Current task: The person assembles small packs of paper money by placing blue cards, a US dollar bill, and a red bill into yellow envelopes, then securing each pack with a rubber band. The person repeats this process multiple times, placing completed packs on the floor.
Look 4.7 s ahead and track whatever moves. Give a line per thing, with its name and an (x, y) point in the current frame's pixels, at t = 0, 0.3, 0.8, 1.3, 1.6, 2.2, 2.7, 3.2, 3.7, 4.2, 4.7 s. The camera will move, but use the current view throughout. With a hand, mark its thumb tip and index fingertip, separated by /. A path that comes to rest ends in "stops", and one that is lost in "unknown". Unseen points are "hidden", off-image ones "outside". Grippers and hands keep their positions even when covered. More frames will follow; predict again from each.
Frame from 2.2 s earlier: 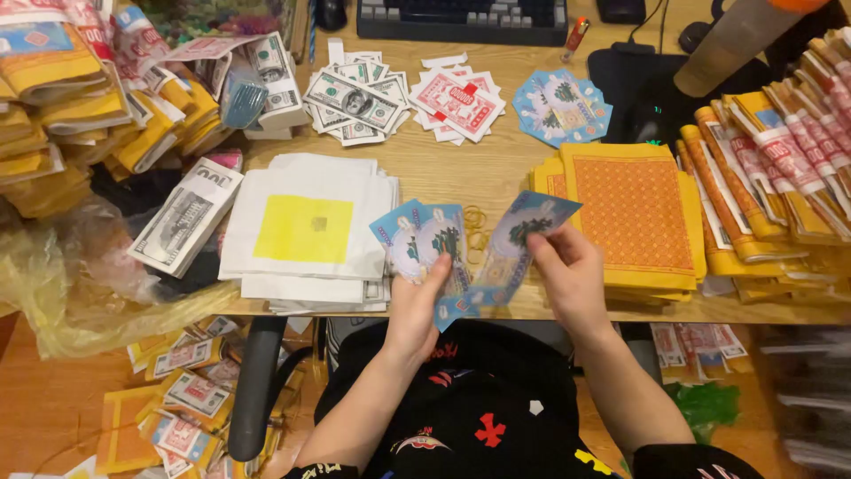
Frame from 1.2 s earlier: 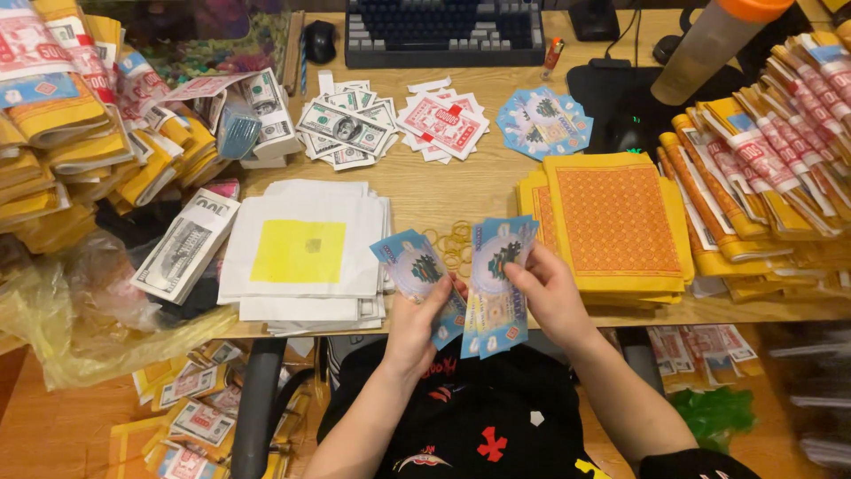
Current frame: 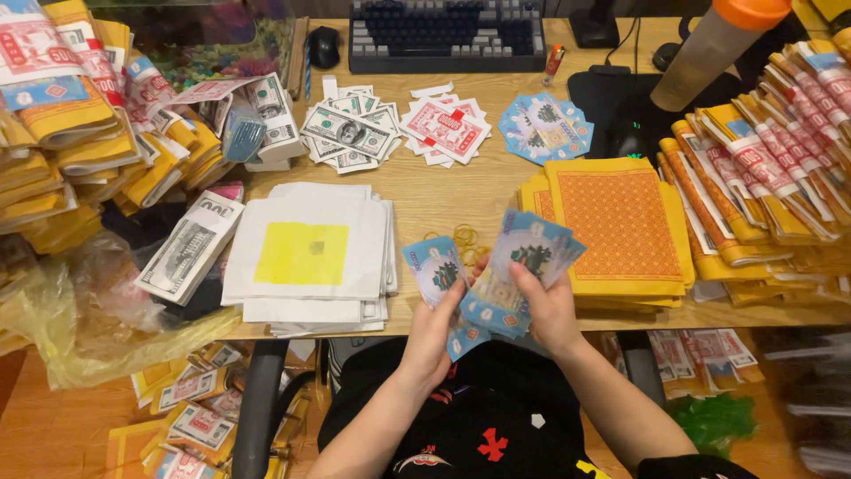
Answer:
stack of blue paper notes: (443, 286) (462, 298) (452, 275) (451, 280) (427, 281) (395, 267) (410, 265) (427, 284) (426, 283) (445, 289) (434, 289)
small bunch of blue paper notes: (520, 273) (530, 278) (484, 304) (492, 291) (493, 269) (511, 180) (554, 125) stops
small bunch of blue paper notes: hidden hidden hidden hidden hidden hidden hidden hidden (483, 309) (525, 277) (512, 302)
left hand: (471, 271)/(476, 263) (485, 300)/(481, 295) (469, 302)/(477, 287) (478, 303)/(483, 278) (443, 278)/(458, 287) (408, 257)/(420, 249) (437, 267)/(429, 257) (452, 271)/(449, 263) (461, 279)/(455, 262) (466, 284)/(470, 276) (467, 284)/(462, 275)
right hand: (507, 267)/(515, 250) (500, 277)/(499, 250) (447, 333)/(431, 299) (461, 320)/(443, 289) (461, 282)/(450, 279) (541, 166)/(548, 166) (579, 93)/(614, 80) (463, 274)/(453, 267) (496, 289)/(494, 277) (536, 271)/(541, 256) (505, 300)/(516, 266)

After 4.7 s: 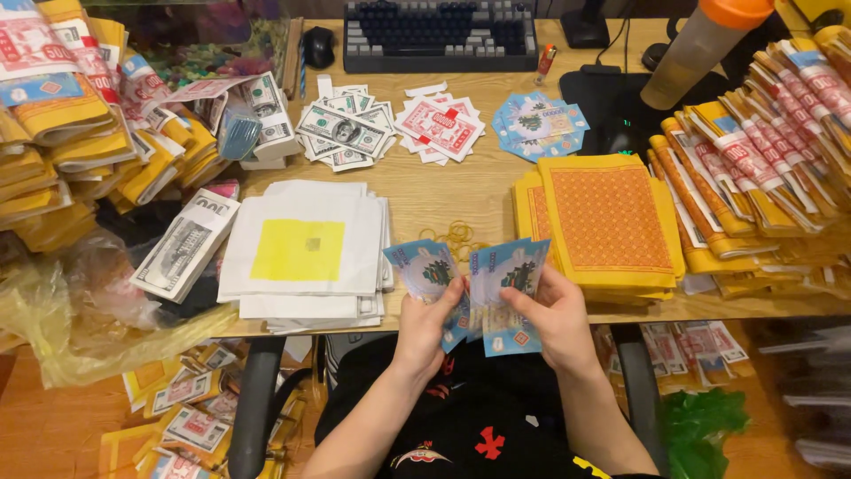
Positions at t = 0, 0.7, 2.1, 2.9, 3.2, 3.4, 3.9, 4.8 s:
stack of blue paper notes: (431, 283) (444, 281) (440, 285) (396, 264) (409, 266) (419, 255) (453, 238) (438, 256)
small bunch of blue paper notes: (508, 295) (508, 284) (509, 281) (560, 97) (540, 126) stops
small bunch of blue paper notes: hidden hidden hidden hidden hidden hidden (497, 239) (519, 245)
left hand: (463, 279)/(458, 270) (476, 278)/(477, 266) (457, 287)/(459, 300) (419, 254)/(426, 254) (438, 266)/(428, 252) (446, 252)/(435, 236) (473, 222)/(476, 225) (462, 254)/(468, 256)
right hand: (500, 294)/(512, 261) (482, 286)/(499, 267) (478, 280)/(463, 287) (562, 112)/(573, 111) (541, 127)/(563, 125) (525, 117)/(527, 128) (498, 237)/(500, 220) (532, 250)/(539, 243)

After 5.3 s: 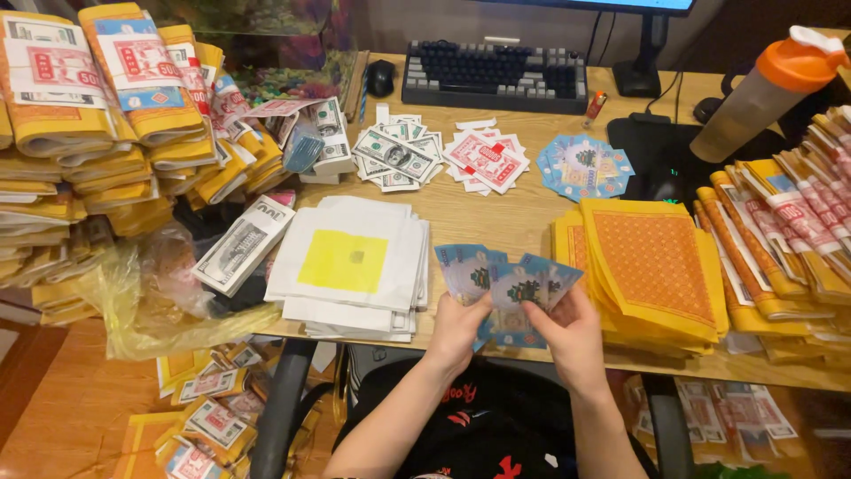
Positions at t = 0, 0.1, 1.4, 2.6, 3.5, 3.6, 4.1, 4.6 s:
stack of blue paper notes: (468, 282) (467, 286) (492, 297) (421, 274) (466, 291) (471, 296) (480, 309) (473, 305)
small bunch of blue paper notes: (527, 298) (521, 306) (544, 318) (490, 278) (586, 169) stops
left hand: (511, 282)/(499, 275) (519, 293)/(504, 279) (520, 291)/(522, 294) (470, 279)/(447, 259) (487, 278)/(483, 271) (497, 288)/(494, 280) (505, 297)/(500, 287) (496, 304)/(499, 303)
right hand: (519, 312)/(544, 274) (517, 311)/(534, 279) (531, 297)/(550, 285) (519, 310)/(519, 290) (527, 259)/(512, 244) (490, 315)/(487, 280) (494, 325)/(500, 295) (544, 296)/(554, 271)

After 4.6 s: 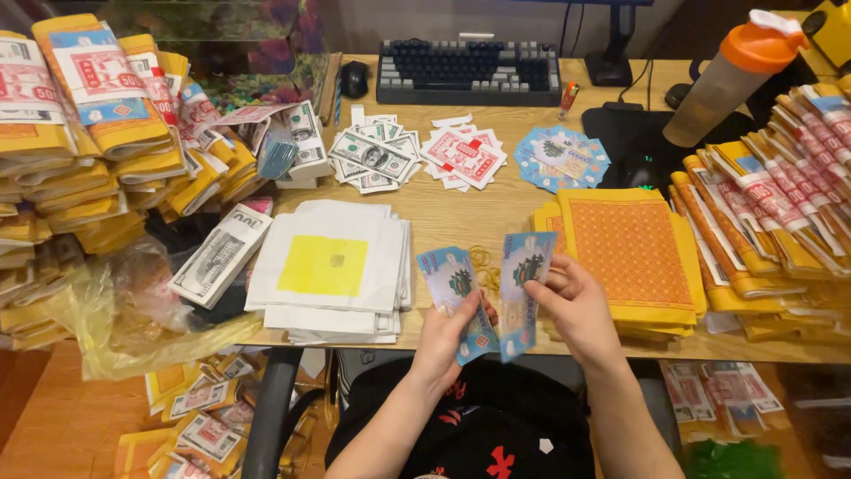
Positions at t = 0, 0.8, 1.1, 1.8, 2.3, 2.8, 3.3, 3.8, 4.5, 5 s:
stack of blue paper notes: (456, 298) (454, 298) (452, 299) (460, 298) (489, 316) (479, 315) (468, 309) (456, 304) (458, 301) (444, 299)
small bunch of blue paper notes: (524, 293) (543, 286) (519, 301) (516, 301) (573, 291) (556, 258) (580, 150) (557, 160) stops
left hand: (478, 295)/(482, 294) (476, 292)/(483, 295) (477, 289)/(478, 289) (486, 291)/(492, 290) (503, 324)/(512, 316) (491, 309)/(501, 303) (490, 307)/(493, 302) (478, 289)/(478, 285) (460, 278)/(474, 282) (471, 291)/(472, 291)
right hand: (524, 285)/(533, 259) (543, 281)/(557, 260) (509, 304)/(524, 273) (496, 304)/(510, 282) (553, 289)/(551, 268) (551, 247)/(519, 233) (580, 154)/(593, 146) (461, 302)/(455, 256) (482, 286)/(485, 277) (500, 312)/(509, 276)

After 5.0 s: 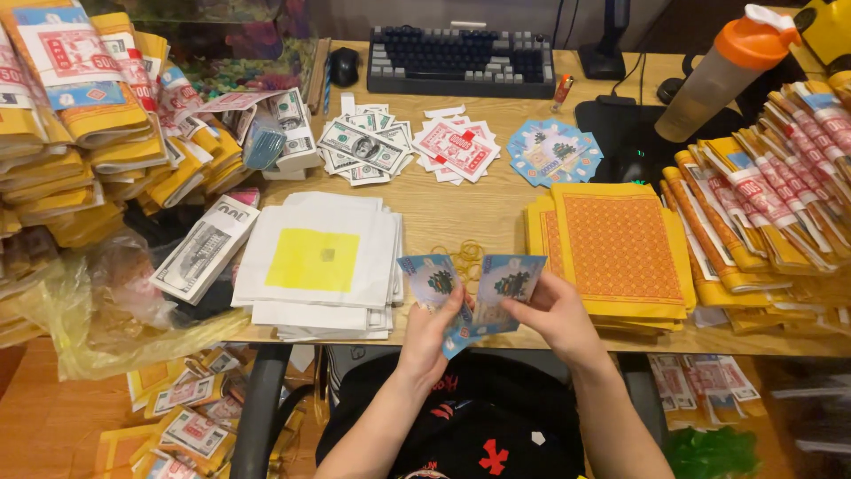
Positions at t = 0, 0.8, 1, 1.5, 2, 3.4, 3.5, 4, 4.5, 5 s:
stack of blue paper notes: (439, 295) (451, 298) (450, 298) (449, 300) (447, 291) (449, 290) (445, 281) (443, 267) (426, 267) (243, 112)
small bunch of blue paper notes: (505, 293) (536, 288) (529, 305) (507, 322) (510, 295) (565, 143) (556, 157) stops
left hand: (466, 287)/(466, 286) (476, 297)/(475, 293) (477, 295)/(468, 285) (495, 311)/(477, 292) (472, 289)/(477, 285) (470, 286)/(473, 282) (464, 277)/(461, 269) (441, 256)/(458, 266) (434, 258)/(441, 255) (269, 107)/(256, 89)
right hand: (495, 308)/(504, 272) (536, 281)/(558, 257) (513, 306)/(536, 264) (490, 300)/(495, 282) (499, 276)/(517, 259) (566, 136)/(580, 119) (571, 114)/(575, 109) (481, 242)/(489, 251) (438, 262)/(433, 221) (455, 288)/(445, 258)

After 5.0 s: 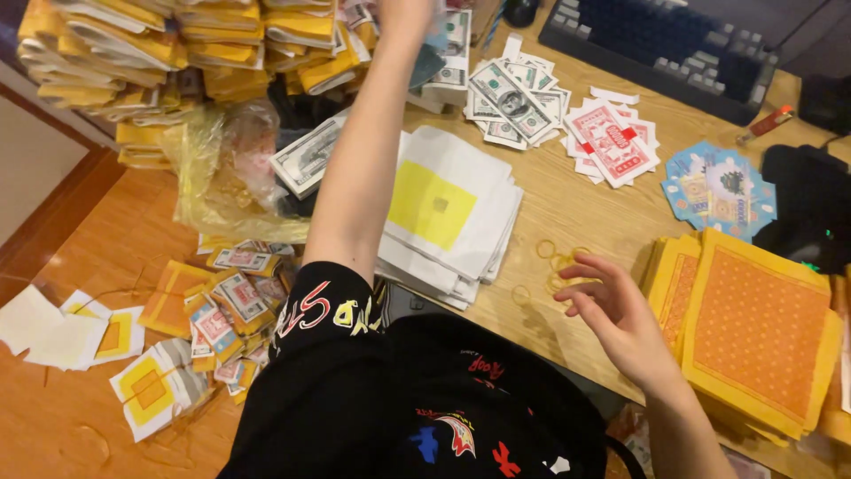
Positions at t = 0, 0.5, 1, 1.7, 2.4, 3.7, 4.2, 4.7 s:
stack of blue paper notes: (428, 16) hidden hidden (420, 31) stops
white paper sheet with yellow square: (433, 206) (433, 206) (433, 204) (625, 227) hidden hidden (736, 383) hidden
yellow sheet with orange pattern: (761, 326) (761, 326) (751, 333) (732, 284) (695, 268) (715, 379) (675, 365) (649, 294)
left hand: (461, 21)/outside (432, 203)/(464, 191) (412, 245)/(456, 204) (614, 180)/(638, 190) (648, 235)/(653, 219) (551, 303)/(619, 318) (649, 345)/(666, 329) (635, 294)/(629, 256)
right hand: (577, 296)/(576, 260) (810, 341)/(818, 342) (780, 332)/(813, 343) (798, 290)/(832, 277) (745, 274)/(780, 259) (800, 404)/(745, 364) (840, 281)/(808, 226) (643, 291)/(636, 282)

